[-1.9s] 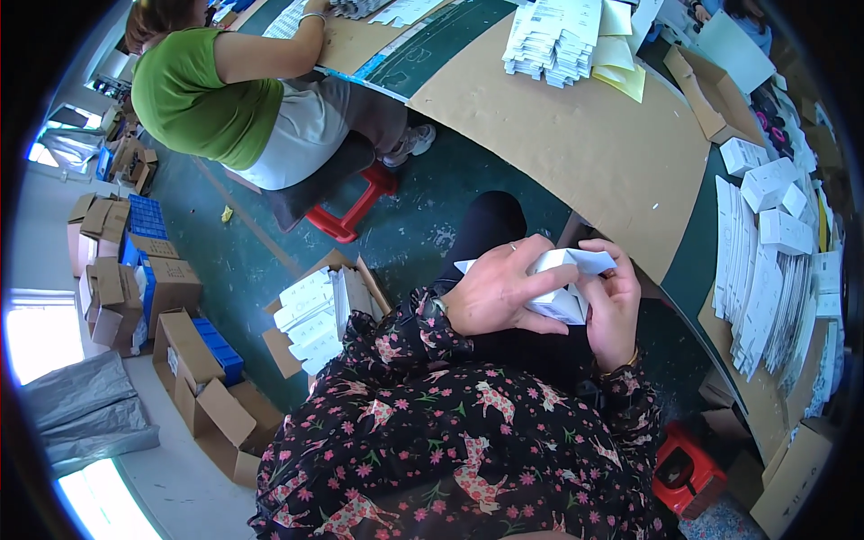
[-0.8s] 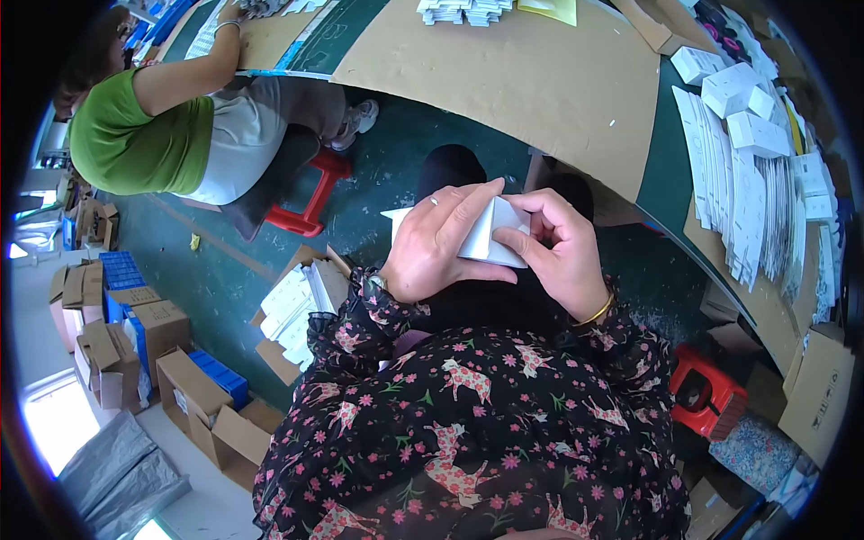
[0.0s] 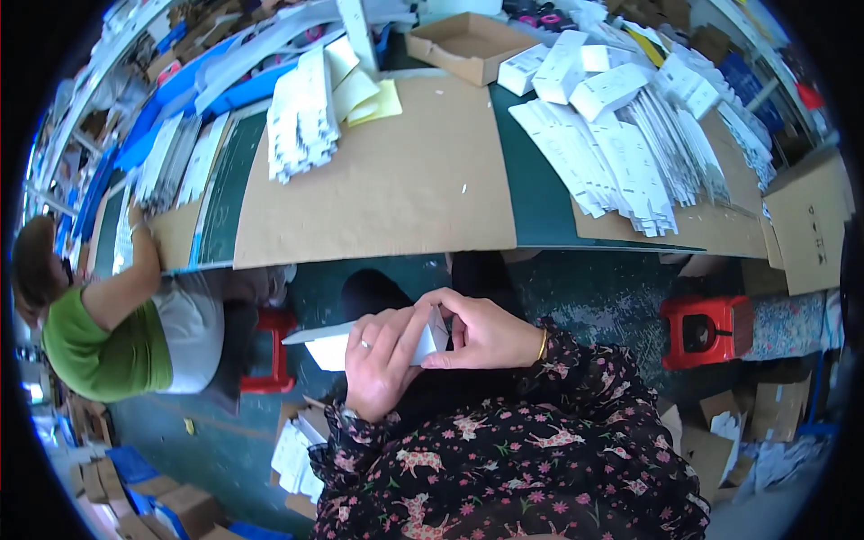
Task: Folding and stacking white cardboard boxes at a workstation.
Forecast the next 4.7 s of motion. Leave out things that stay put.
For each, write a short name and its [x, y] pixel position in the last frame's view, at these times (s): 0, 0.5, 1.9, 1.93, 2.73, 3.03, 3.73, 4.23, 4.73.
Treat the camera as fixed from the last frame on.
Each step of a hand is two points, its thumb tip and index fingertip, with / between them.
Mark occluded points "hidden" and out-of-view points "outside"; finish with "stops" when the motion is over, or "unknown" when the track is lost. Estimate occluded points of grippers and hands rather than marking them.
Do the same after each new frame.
white cardboard box: [385, 340] [598, 73] [633, 77] stops
white cardboard box: [637, 173] [637, 173] [643, 180] [647, 182] [407, 347] [407, 347] [405, 327] [383, 313] [368, 319]
left hand: [426, 357]/[422, 309] [393, 324]/[387, 302] [427, 319]/[424, 305] [429, 319]/[426, 304] [456, 370]/[396, 291] [456, 367]/[416, 303] [401, 354]/[363, 296] [393, 357]/[340, 281] [372, 329]/[330, 276]
right hand: [431, 357]/[421, 305] [610, 154]/[612, 133] [679, 229]/[690, 223] [685, 234]/[698, 228] [465, 323]/[449, 270] [464, 310]/[459, 287] [440, 331]/[423, 311] [406, 328]/[381, 280] [392, 340]/[374, 296]

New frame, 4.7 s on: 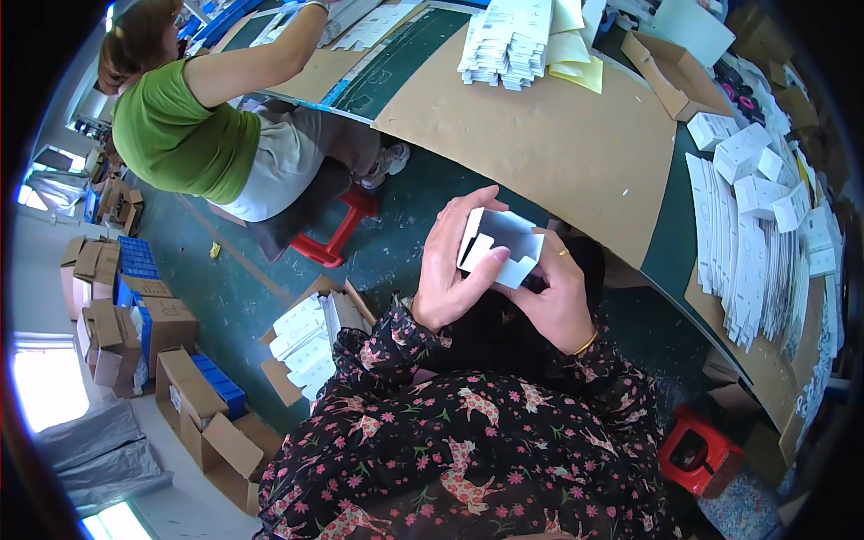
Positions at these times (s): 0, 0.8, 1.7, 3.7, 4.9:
white cardboard box: [499, 248] [496, 265] [509, 287] [787, 178] [787, 178]
left hand: [504, 259]/[489, 189] [499, 269]/[514, 214] [529, 331]/[521, 262] [486, 280]/[495, 259] [492, 294]/[495, 284]
right hand: [501, 281]/[515, 231] [522, 268]/[518, 251] [542, 295]/[540, 270] [665, 228]/[660, 214] [602, 299]/[599, 291]

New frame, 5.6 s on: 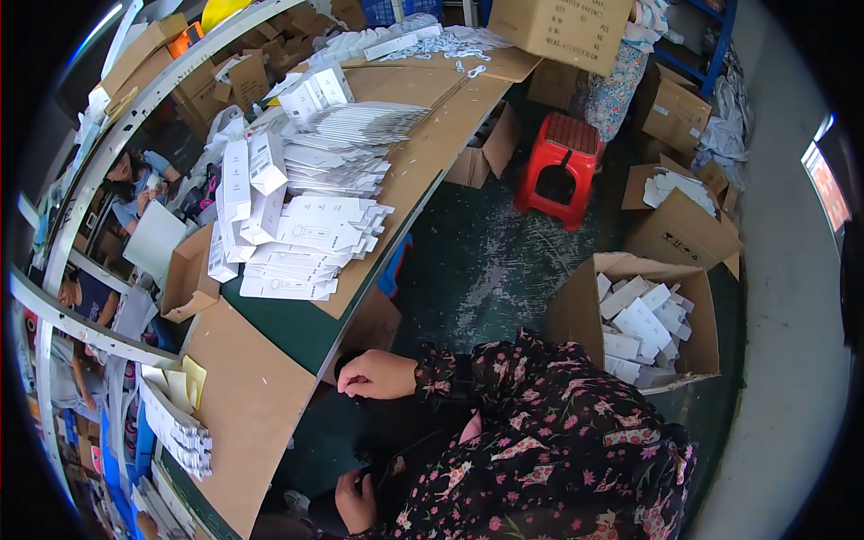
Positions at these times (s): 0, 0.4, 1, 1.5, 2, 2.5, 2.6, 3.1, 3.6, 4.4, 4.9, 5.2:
bunch of flat white box blanks: [173, 423] [173, 423] [173, 423] [173, 423] [173, 423] [173, 423] [173, 423] [166, 415] [162, 435] [208, 520] [202, 492] [216, 436]
left hand: [366, 479]/[358, 474] [386, 463]/[378, 460] [435, 446]/[430, 442] [410, 406]/[408, 401] [397, 424]/[393, 419] [247, 454]/[239, 449] [194, 439]/[178, 440] [197, 422]/[169, 432] [180, 446]/[161, 450] [223, 534]/outside [223, 528]/[221, 528] [252, 471]/[227, 479]
right hand: [350, 391]/[344, 391] [322, 365]/[322, 360] [300, 361]/[310, 355] [319, 362]/[323, 358] [322, 330]/[326, 330] [310, 330]/[317, 327] [308, 329]/[314, 327] [310, 330]/[318, 329] [314, 323]/[320, 323] [320, 319]/[325, 321] [253, 413]/[250, 416] [227, 440]/[223, 433]

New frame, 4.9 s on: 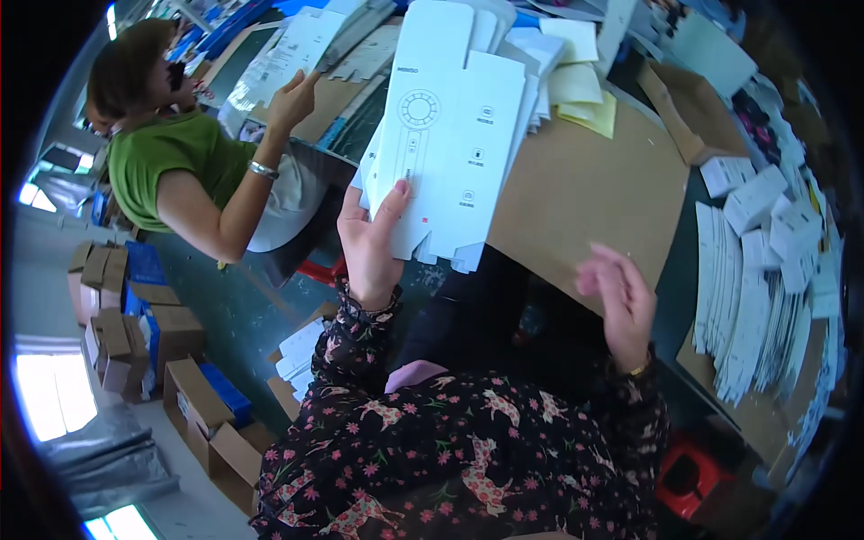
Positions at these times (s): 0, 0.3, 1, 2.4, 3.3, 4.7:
bunch of flat white box blanks: [445, 135] [562, 188] [597, 234] [655, 219] [595, 238] [595, 238]
left hand: [398, 183]/[385, 161] [521, 252]/[497, 206] [530, 252]/[534, 220] [574, 255]/[572, 197] [349, 71]/[315, 61] [301, 57]/[286, 56]
right hand: [605, 267]/[592, 247] [579, 237]/[568, 202] [613, 278]/[635, 241] [608, 289]/[626, 255] [636, 275]/[640, 264] [638, 280]/[637, 273]

